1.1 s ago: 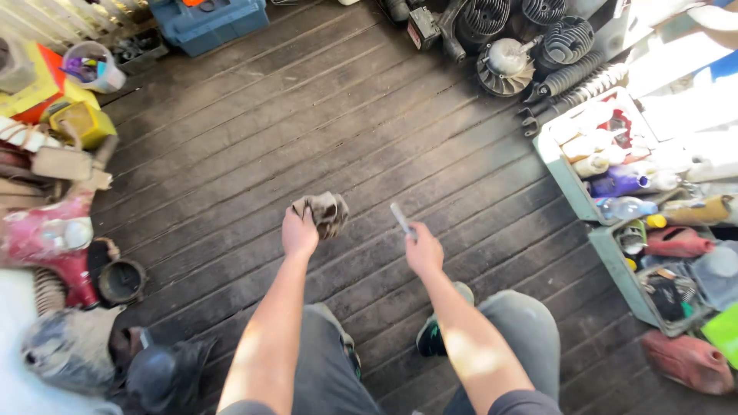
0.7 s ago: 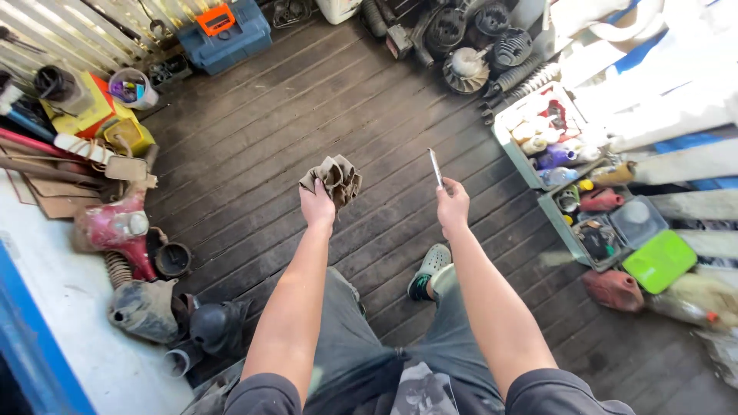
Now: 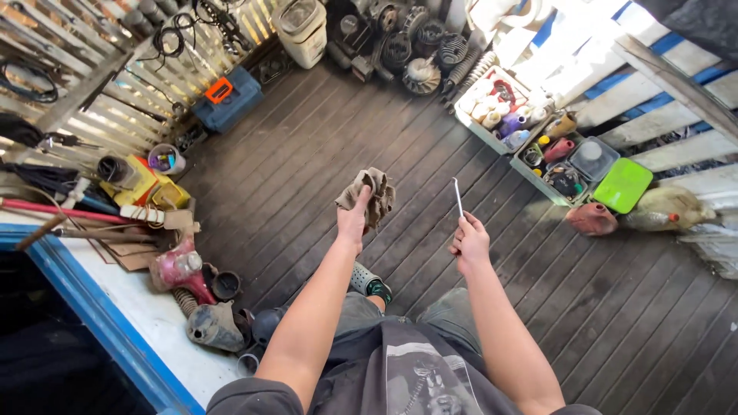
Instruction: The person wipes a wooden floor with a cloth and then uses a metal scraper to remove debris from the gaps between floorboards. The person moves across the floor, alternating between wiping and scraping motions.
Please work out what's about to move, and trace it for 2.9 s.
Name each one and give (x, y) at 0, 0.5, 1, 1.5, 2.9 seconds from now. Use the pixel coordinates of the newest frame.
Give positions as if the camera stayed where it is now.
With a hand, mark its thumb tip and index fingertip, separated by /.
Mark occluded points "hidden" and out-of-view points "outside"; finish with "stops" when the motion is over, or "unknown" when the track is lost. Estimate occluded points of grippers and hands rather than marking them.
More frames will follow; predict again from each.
dirty brown cloth: (368, 196) (534, 263) outside outside outside
thin metal scraper: (459, 201) (611, 310) outside outside outside
left hand: (375, 188)/(362, 193) (549, 267)/(526, 260) outside outside outside
right hand: (461, 219)/(462, 216) (594, 329)/(599, 324) outside outside outside

